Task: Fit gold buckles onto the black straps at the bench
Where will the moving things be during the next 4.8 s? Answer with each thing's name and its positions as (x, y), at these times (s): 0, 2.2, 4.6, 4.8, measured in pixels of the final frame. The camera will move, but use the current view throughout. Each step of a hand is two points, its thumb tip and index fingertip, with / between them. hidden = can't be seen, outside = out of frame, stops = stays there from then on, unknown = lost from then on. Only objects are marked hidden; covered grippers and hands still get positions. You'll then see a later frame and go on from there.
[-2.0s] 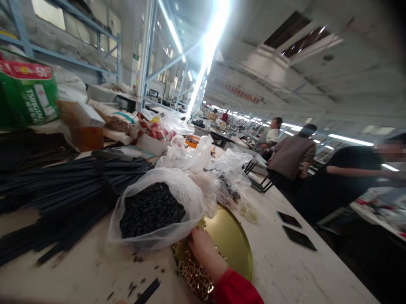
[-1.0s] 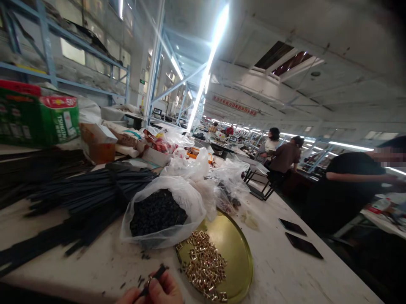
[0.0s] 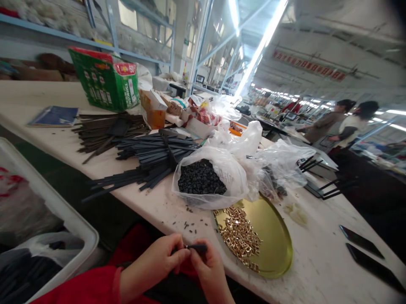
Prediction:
black strap: (190, 248) (192, 206) hidden hidden
left hand: (189, 251)/(181, 257) (191, 207)/(194, 211) unknown
right hand: (190, 250)/(191, 253) (201, 205)/(195, 208) unknown

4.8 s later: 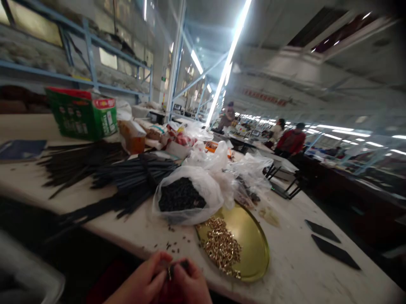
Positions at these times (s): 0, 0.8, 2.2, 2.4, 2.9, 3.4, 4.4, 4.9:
black strap: hidden (158, 282) outside outside outside (166, 290) (152, 230) (153, 229)
small gold buckle: hidden (169, 275) (181, 297) (183, 300) outside hidden hidden (187, 236)

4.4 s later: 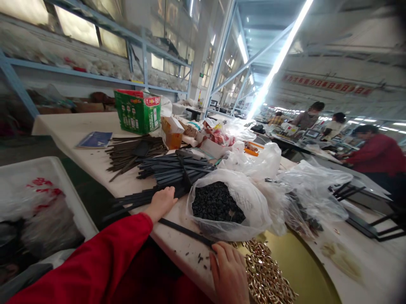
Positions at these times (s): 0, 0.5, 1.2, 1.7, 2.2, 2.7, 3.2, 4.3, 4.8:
black strap: (141, 203) (137, 205) (170, 246) (185, 250) (179, 255) (196, 245) (202, 268) (202, 270) (199, 288)
small black keeper loop: hidden hidden hidden hidden (229, 209) (219, 234) (218, 266) (213, 262) (210, 279)
left hand: (175, 198)/(173, 196) (177, 199)/(174, 197) (192, 262)/(194, 267) (202, 239)/(200, 252) (198, 236)/(203, 236) (202, 247)/(206, 256) (205, 270)/(207, 284) (203, 273)/(208, 278) unknown
right hand: (213, 254)/(211, 248) (202, 271)/(198, 273) (211, 260)/(210, 284) (225, 220)/(222, 226) (229, 211)/(228, 210) (221, 235)/(223, 232) (219, 263)/(218, 259) (212, 271)/(214, 263) unknown

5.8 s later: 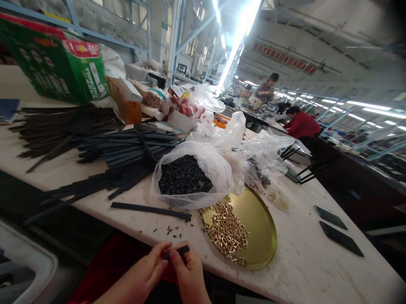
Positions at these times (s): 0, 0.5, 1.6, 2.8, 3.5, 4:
black strap: (170, 253) (168, 237) (164, 246) (158, 258) (164, 263) (169, 258)
small gold buckle: hidden hidden (185, 227) (169, 247) (161, 262) (163, 258)
left hand: (169, 261)/(173, 247) (167, 240)/(172, 242) (169, 248)/(168, 259) (166, 256)/(170, 261) (168, 265)/(160, 271) (169, 259)/(159, 263)
right hand: (172, 251)/(168, 255) (207, 213)/(200, 209) (189, 230)/(190, 223) (170, 248)/(171, 248) (170, 257)/(170, 267) (166, 261)/(168, 266)

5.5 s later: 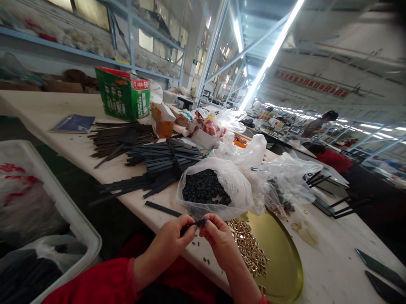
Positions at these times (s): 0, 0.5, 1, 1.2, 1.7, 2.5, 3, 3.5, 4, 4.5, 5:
black strap: (189, 227) (187, 241) (178, 243) (176, 247) (187, 266) (190, 273) (190, 283) (187, 290) (189, 297) (180, 285) (180, 286)
small black keeper loop: (200, 223) (195, 237) (193, 243) (190, 252) (191, 266) (192, 272) (193, 282) (190, 290) (192, 296) (192, 283) (192, 285)
small gold buckle: hidden hidden (190, 237) (192, 244) (195, 259) hidden hidden hidden hidden (198, 281) hidden
left hand: (196, 227)/(196, 231) (194, 242)/(194, 251) (189, 243)/(190, 238) (188, 248)/(184, 247) (192, 269)/(189, 265) (194, 274)/(194, 277) (196, 279)/(190, 288) (196, 289)/(189, 291) (194, 290)/outside (189, 300)/(189, 294) (194, 294)/(192, 290)
right hand: (205, 220)/(204, 221) (198, 238)/(199, 234) (204, 237)/(194, 242) (192, 254)/(192, 248) (196, 258)/(200, 258) (196, 263)/(196, 268) (200, 278)/(198, 279) (195, 284)/(195, 288) (197, 289)/(194, 292) (196, 288)/(197, 288) (199, 282)/(198, 293)

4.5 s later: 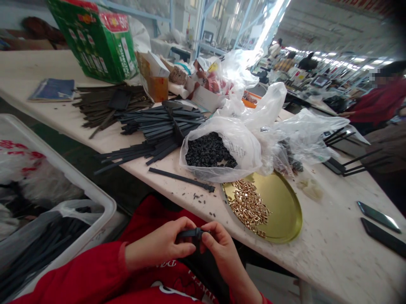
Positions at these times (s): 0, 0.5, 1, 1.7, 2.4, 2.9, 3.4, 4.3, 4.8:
black strap: (187, 235) (187, 235) (185, 233) (188, 227) (186, 231) (184, 235) (183, 235) (182, 192) (181, 173)
small black keeper loop: (198, 233) (197, 235) (195, 233) (192, 234) (192, 241) (191, 243) (196, 239) hidden hidden
left hand: (196, 245)/(196, 241) (199, 241)/(198, 238) (198, 240)/(198, 234) (188, 238)/(187, 238) (194, 240)/(189, 244) (192, 243)/(188, 246) (190, 242)/(190, 240) (173, 142)/(173, 144) (158, 136)/(159, 139)
right hand: (201, 237)/(203, 236) (204, 233)/(204, 240) (199, 237)/(200, 233) (193, 239)/(193, 240) (194, 244)/(193, 244) (194, 247)/(190, 244) (199, 243)/(193, 243) unknown

